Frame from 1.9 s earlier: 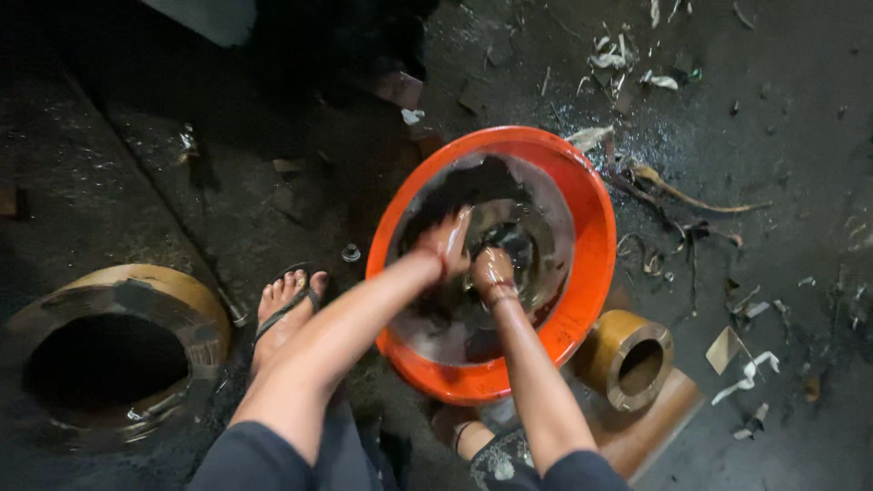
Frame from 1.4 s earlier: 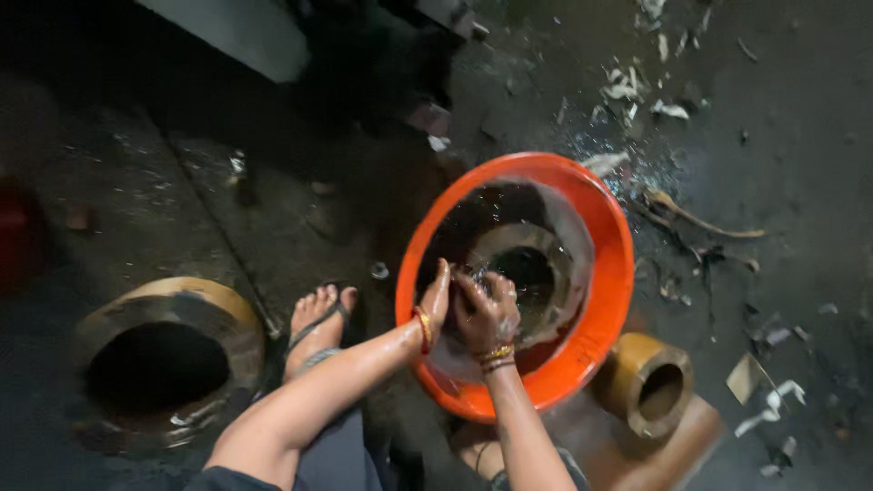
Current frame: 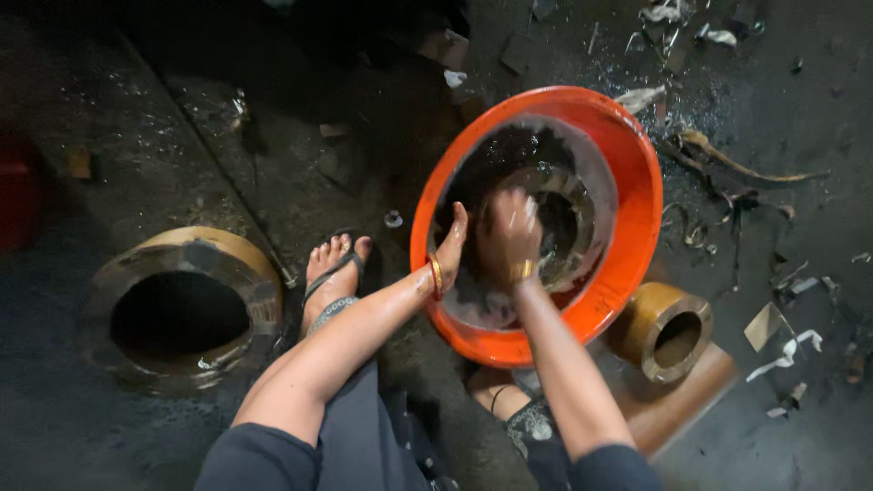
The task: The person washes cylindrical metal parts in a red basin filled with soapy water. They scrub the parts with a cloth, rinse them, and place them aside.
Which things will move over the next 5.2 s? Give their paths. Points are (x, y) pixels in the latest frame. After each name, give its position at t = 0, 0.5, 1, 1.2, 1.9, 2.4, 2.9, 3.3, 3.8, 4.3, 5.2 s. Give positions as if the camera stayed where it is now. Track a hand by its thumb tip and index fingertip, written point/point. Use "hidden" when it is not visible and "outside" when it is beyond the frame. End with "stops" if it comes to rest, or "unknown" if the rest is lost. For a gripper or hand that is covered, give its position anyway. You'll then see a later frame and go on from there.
dark scrubbing cloth: (507, 207) (509, 207) (523, 190) (519, 176) (503, 203) (491, 222) (490, 220) (489, 223) (494, 208) (527, 185) (521, 234)
left hand: (456, 205)/(469, 208) (458, 209)/(471, 210) (463, 208)/(475, 230) (484, 214)/(471, 205) (528, 202)/(520, 165) (460, 215)/(463, 216) (462, 211)/(473, 209) (463, 209)/(481, 215) (462, 211)/(477, 215) (469, 222)/(467, 207) (471, 204)/(473, 199)
right hand: (487, 219)/(501, 199) (488, 208)/(500, 203) (501, 181)/(519, 167) (502, 176)/(513, 167) (486, 227)/(494, 223) (472, 225)/(480, 209) (469, 225)/(475, 216) (475, 222)/(477, 216) (481, 214)/(485, 203) (514, 184)/(536, 169) (511, 231)/(518, 217)

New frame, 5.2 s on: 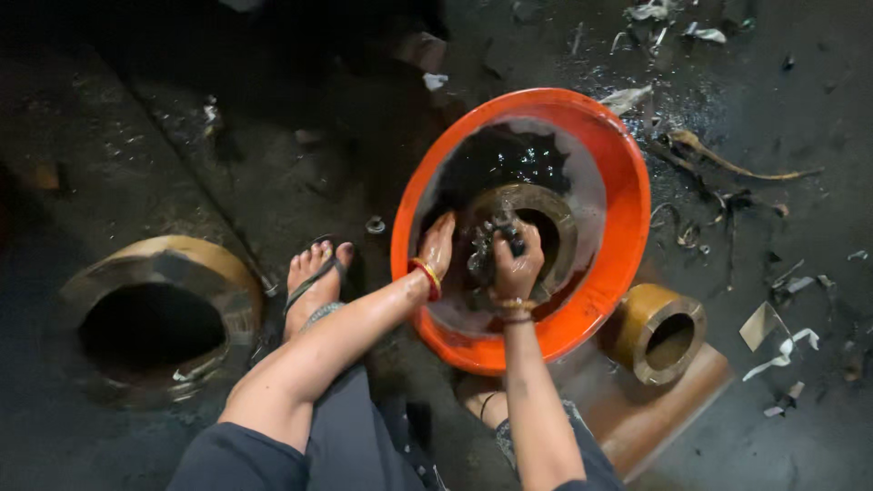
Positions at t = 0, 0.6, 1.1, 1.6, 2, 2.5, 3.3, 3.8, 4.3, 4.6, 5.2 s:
dark scrubbing cloth: (505, 236) (476, 232) (478, 209) (511, 163) (503, 171) (531, 164) (513, 231) (536, 169) (521, 188) (534, 167) (477, 214)
left hand: (455, 206)/(459, 201) (453, 206)/(466, 225) (473, 222)/(459, 204) (450, 191)/(459, 210) (448, 191)/(451, 205) (481, 208)/(466, 187) (467, 219)/(445, 211) (451, 213)/(454, 231) (463, 212)/(468, 229) (457, 213)/(467, 222) (458, 218)/(460, 236)
right hand: (494, 233)/(501, 219) (467, 227)/(477, 212) (477, 204)/(489, 189) (492, 176)/(506, 167) (490, 179)/(500, 172) (518, 159)/(538, 151) (498, 225)/(506, 213) (518, 180)/(532, 174) (499, 194)/(515, 182) (513, 183)/(530, 170) (473, 205)/(489, 194)

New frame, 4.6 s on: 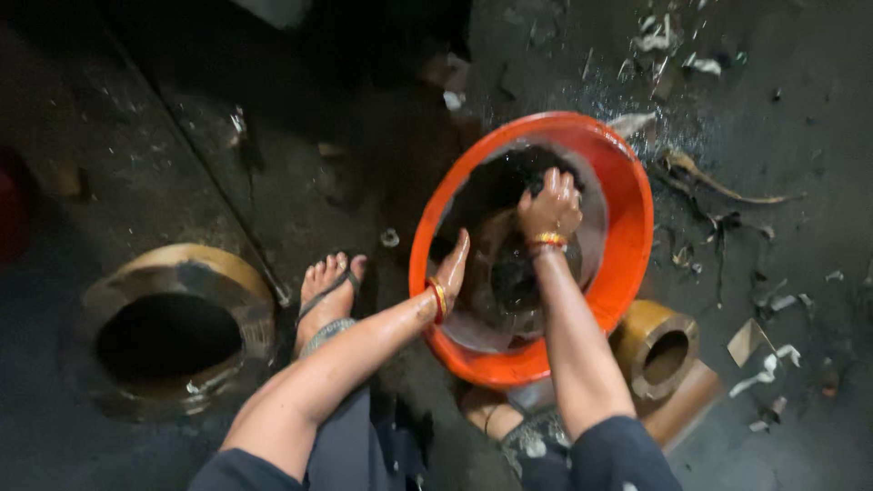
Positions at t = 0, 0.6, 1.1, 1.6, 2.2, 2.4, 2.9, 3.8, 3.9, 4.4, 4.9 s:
dark scrubbing cloth: (540, 185) (484, 230) (513, 257) (511, 257) (498, 234) (510, 224) (546, 200) (542, 192) (524, 225) (491, 228) (551, 200)
left hand: (464, 228)/(470, 236) (464, 233)/(462, 250) (490, 266)/(477, 208) (460, 226)/(456, 227) (472, 226)/(474, 228) (480, 230)/(474, 226) (485, 237)/(476, 234) (482, 230)/(482, 229) (481, 227)/(480, 227) (482, 227)/(481, 231) (486, 229)/(487, 232)
right hand: (519, 200)/(536, 189) (480, 220)/(496, 210) (506, 251)/(520, 246) (494, 254)/(504, 242) (501, 230)/(517, 210) (506, 224)/(520, 209) (515, 223)/(531, 209) (522, 208)/(540, 197) (516, 213)/(530, 200) (503, 212)/(520, 203) (508, 213)/(528, 209)

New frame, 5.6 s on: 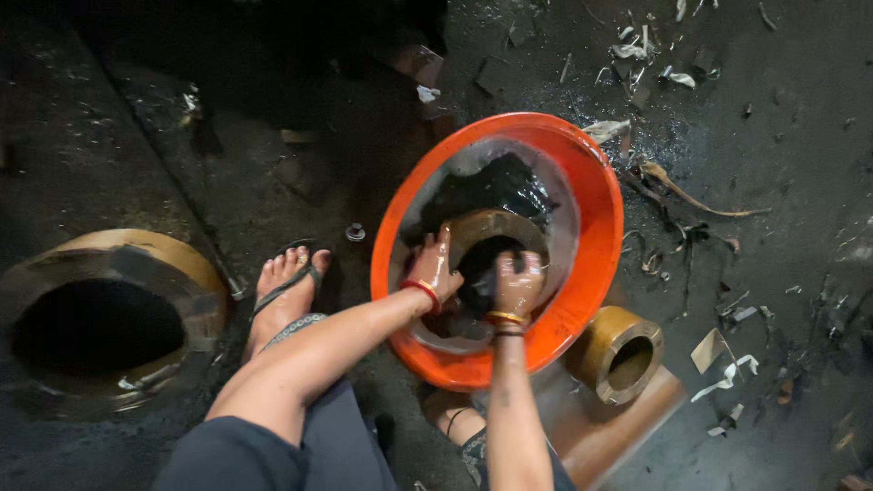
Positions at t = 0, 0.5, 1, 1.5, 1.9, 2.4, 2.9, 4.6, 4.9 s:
brown cylindrical metal ring: (492, 267) (494, 265) (497, 267) (499, 268) (495, 267) (488, 266) (486, 267) (473, 260) (455, 244)
dark scrubbing cloth: (514, 265) (497, 254) (488, 197) (498, 197) (499, 196) (486, 207) (532, 244) (463, 224) (456, 229)
left hand: (463, 274)/(448, 219) (453, 220)/(447, 214) (441, 227)/(445, 229) (439, 221)/(455, 222) (444, 220)/(450, 221) (440, 208)/(444, 217) (439, 214)/(442, 224) (437, 269)/(448, 233) (421, 281)/(426, 260)
right hand: (507, 248)/(516, 252) (489, 242)/(493, 237) (474, 203)/(492, 197) (478, 212)/(509, 194) (482, 206)/(501, 196) (472, 203)/(496, 189) (519, 221)/(536, 221) (453, 232)/(466, 206) (448, 233)/(472, 214)

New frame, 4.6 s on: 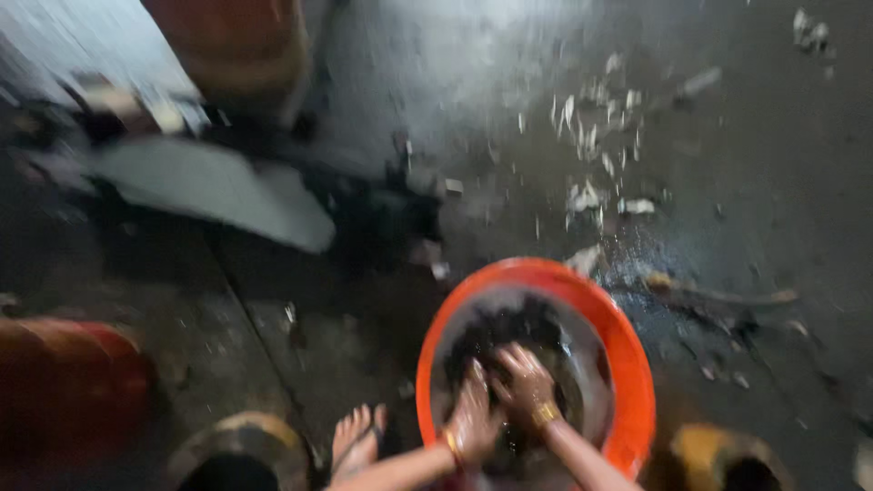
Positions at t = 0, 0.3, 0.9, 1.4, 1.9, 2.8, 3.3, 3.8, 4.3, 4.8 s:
brown cylindrical metal ring: (524, 401) (504, 390) (486, 382) (485, 384) (466, 378) (474, 392) (503, 383) (528, 391) (539, 391) (536, 390)
dark scrubbing cloth: (505, 368) (503, 377) (491, 369) (589, 365) (518, 367) (483, 377) (502, 366) (480, 380) (497, 368) (510, 343)
left hand: (494, 418)/(493, 380) (482, 434)/(482, 411) (464, 442)/(460, 426) (473, 384)/(478, 397) (433, 406)/(432, 419) (454, 420)/(435, 433) (452, 374)/(436, 390) (453, 350)/(478, 362) (476, 363)/(473, 358) (496, 407)/(485, 369)
right hand: (498, 379)/(502, 352) (496, 382)/(513, 359) (487, 373)/(491, 350) (591, 373)/(598, 343) (516, 380)/(516, 353) (478, 395)/(476, 368) (492, 375)/(490, 354) (471, 384)/(467, 368) (491, 355)/(493, 349) (505, 346)/(507, 328)

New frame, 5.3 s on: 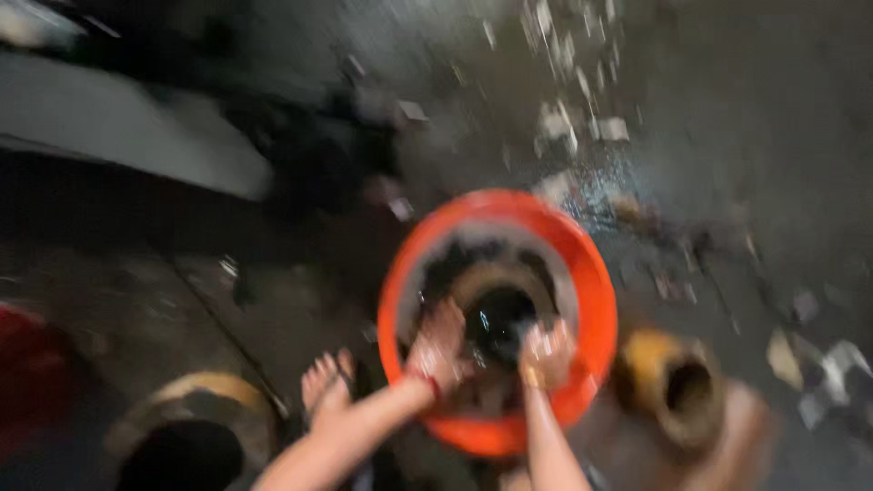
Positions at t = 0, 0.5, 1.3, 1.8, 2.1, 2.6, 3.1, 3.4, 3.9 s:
dark scrubbing cloth: (533, 336) (544, 339) (488, 263) (544, 353) (562, 295) (530, 305) (500, 319) (480, 328) (469, 297)
left hand: (469, 373)/(453, 313) (466, 382)/(454, 322) (475, 382)/(463, 322) (476, 381)/(466, 321) (478, 381)/(468, 322) (485, 347)/(449, 305) (489, 291)/(479, 251) (443, 303)/(454, 295) (445, 304)/(462, 308)
right hand: (541, 310)/(564, 305) (543, 324)/(561, 312) (484, 270)/(495, 259) (554, 331)/(570, 329) (557, 298)/(569, 292) (527, 292)/(537, 287) (477, 317)/(484, 303) (469, 329)/(470, 313) (463, 297)/(471, 285)

